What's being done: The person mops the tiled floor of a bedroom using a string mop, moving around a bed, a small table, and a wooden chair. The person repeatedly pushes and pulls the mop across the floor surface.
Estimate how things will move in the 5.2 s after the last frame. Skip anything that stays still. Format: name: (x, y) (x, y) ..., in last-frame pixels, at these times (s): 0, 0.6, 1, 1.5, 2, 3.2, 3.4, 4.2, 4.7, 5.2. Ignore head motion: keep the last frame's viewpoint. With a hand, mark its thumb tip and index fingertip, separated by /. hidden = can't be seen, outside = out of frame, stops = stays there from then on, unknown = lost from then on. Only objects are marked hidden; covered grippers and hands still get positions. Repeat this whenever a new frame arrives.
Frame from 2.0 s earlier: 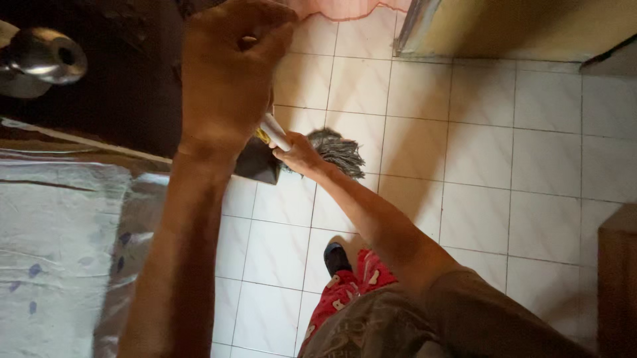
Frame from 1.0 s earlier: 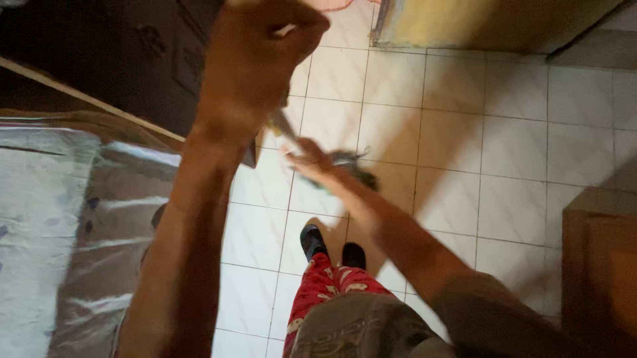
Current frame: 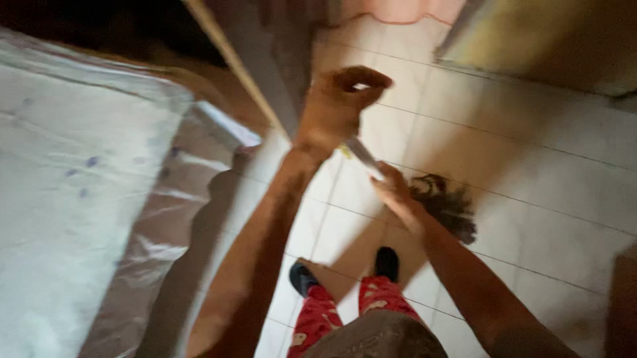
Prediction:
string mop with white handle: (436, 204) (212, 168) (234, 148) (262, 116) (293, 47) (131, 213) (119, 250) (298, 182) (255, 200) (429, 144)
left hand: (381, 88)/(387, 80) (85, 95)/(90, 81) (147, 33)/(152, 13) outside outside (5, 103)/(9, 93) outside (190, 65)/(200, 57) (204, 63)/(205, 50) (391, 73)/(398, 67)
right hand: (373, 177)/(374, 169) (200, 162)/(196, 156) (243, 121)/(242, 117) (253, 100)/(255, 93) (275, 73)/(277, 71) (134, 231)/(131, 223) (129, 249)/(129, 243) (268, 164)/(273, 163) (244, 193)/(243, 191) (400, 149)/(402, 136)

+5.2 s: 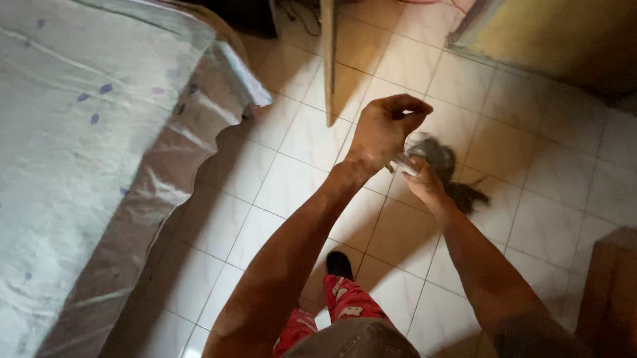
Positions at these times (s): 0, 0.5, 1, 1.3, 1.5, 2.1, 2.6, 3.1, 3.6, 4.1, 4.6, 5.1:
string mop with white handle: (441, 174) (318, 180) (330, 185) (487, 203) (499, 219) (508, 249) outside (568, 280) (467, 254) (426, 283) (226, 188) (338, 208)
left hand: (424, 114)/(431, 107) (291, 75)/(295, 68) (390, 74)/(398, 56) (513, 136)/(525, 127) (541, 118)/(553, 110) outside outside outside outside (484, 150)/(492, 150) (330, 91)/(342, 82) (350, 142)/(364, 135)
right hand: (402, 165)/(405, 152) (267, 168)/(267, 160) (325, 158)/(327, 145) (421, 176)/(428, 166) (416, 178)/(420, 170) (457, 205)/(456, 201) (556, 305)/(562, 305) (453, 205)/(462, 200) (431, 219)/(438, 216) (388, 206)/(392, 205) (233, 161)/(233, 155) (341, 182)/(339, 176)

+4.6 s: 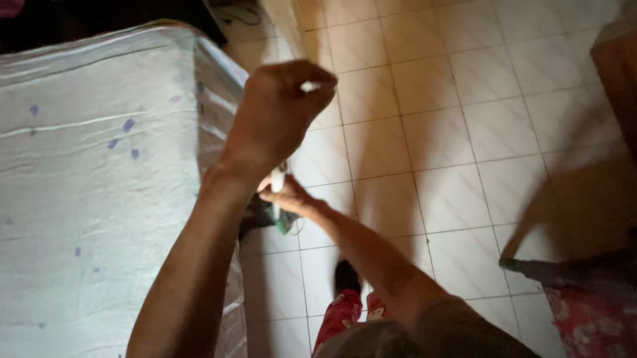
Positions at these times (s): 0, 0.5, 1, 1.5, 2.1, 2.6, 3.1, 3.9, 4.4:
string mop with white handle: (274, 215) (368, 187) (282, 225) (178, 326) (162, 276) (159, 215) (172, 73) outside outside
left hand: (330, 91)/(334, 81) (359, 122)/(366, 112) (159, 226)/(161, 211) (27, 307)/(34, 291) outside outside/(2, 44) outside outside outside
right hand: (260, 197)/(258, 192) (356, 170)/(352, 165) (246, 226)/(243, 226) (197, 285)/(182, 275) (163, 276)/(159, 274) (168, 202)/(158, 191) (181, 74)/(185, 71) (16, 24)/(21, 22) outside

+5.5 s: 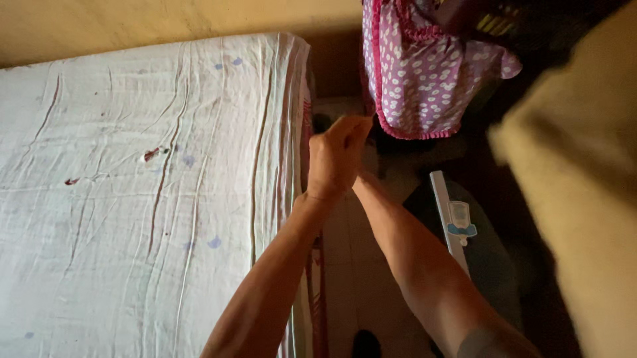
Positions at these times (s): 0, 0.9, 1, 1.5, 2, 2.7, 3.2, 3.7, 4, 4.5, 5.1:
string mop with white handle: (320, 124) (330, 284) (331, 302) outside outside outside outside outside outside outside outside
left hand: (365, 121)/(364, 115) (380, 175)/(379, 171) (378, 182)/(378, 177) outside outside outside outside unknown
right hand: (349, 131)/(341, 132) (310, 215)/(316, 219) (318, 243)/(326, 247) (339, 280)/(344, 276) outside outside outside outside outside outside outside

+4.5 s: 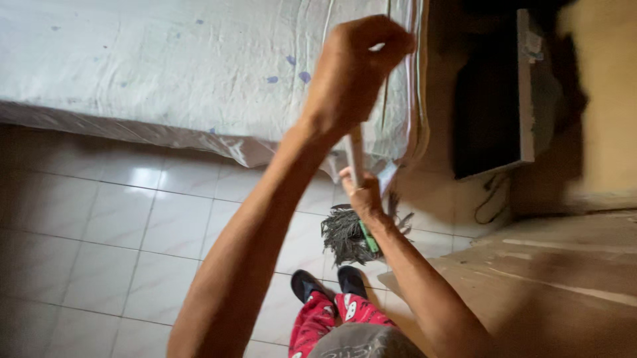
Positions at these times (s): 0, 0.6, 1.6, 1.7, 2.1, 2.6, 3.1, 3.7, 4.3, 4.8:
string mop with white handle: (360, 231) (289, 238) (297, 208) (328, 215) (430, 224) (532, 164) (554, 132) (513, 178) (539, 309) (581, 305)
brown wooden door with metal knob: (542, 288) (542, 288) (542, 288) (542, 288) (542, 288) (542, 288) (601, 314) outside stops
left hand: (412, 42)/(415, 37) (344, 66)/(351, 66) (424, 71)/(425, 77) (471, 84)/(473, 87) (612, 129)/(606, 131) outside outside outside outside outside
right hand: (346, 178)/(341, 179) (286, 195)/(280, 187) (307, 173)/(307, 162) (339, 180)/(340, 169) (438, 181)/(446, 176) (481, 199)/(508, 195) (506, 222)/(526, 224) (531, 172)/(551, 165) (506, 282)/(525, 288) (550, 238)/(571, 240)

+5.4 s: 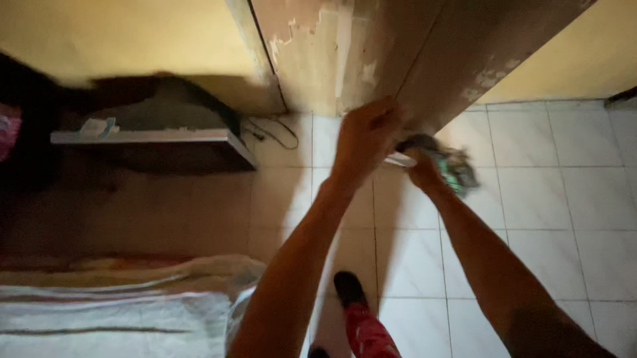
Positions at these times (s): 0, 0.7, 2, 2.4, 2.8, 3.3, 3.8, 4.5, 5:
string mop with white handle: (440, 165) (280, 223) (304, 289) (404, 254) (357, 257) (351, 218) (406, 219) (372, 273) (452, 273)
left hand: (400, 112)/(401, 117) (196, 157)/(198, 153) (233, 296)/(234, 284) (325, 265)/(331, 256) (274, 278)/(279, 267) (303, 248)/(307, 241) (329, 210)/(332, 203) (356, 230)/(357, 219) (360, 265)/(365, 253)
right hand: (381, 159)/(384, 145) (242, 211)/(240, 204) (261, 264)/(254, 251) (369, 237)/(365, 228) (310, 231)/(297, 233) (312, 218)/(309, 213) (353, 210)/(354, 204) (354, 241)/(349, 229) (379, 245)/(378, 238)

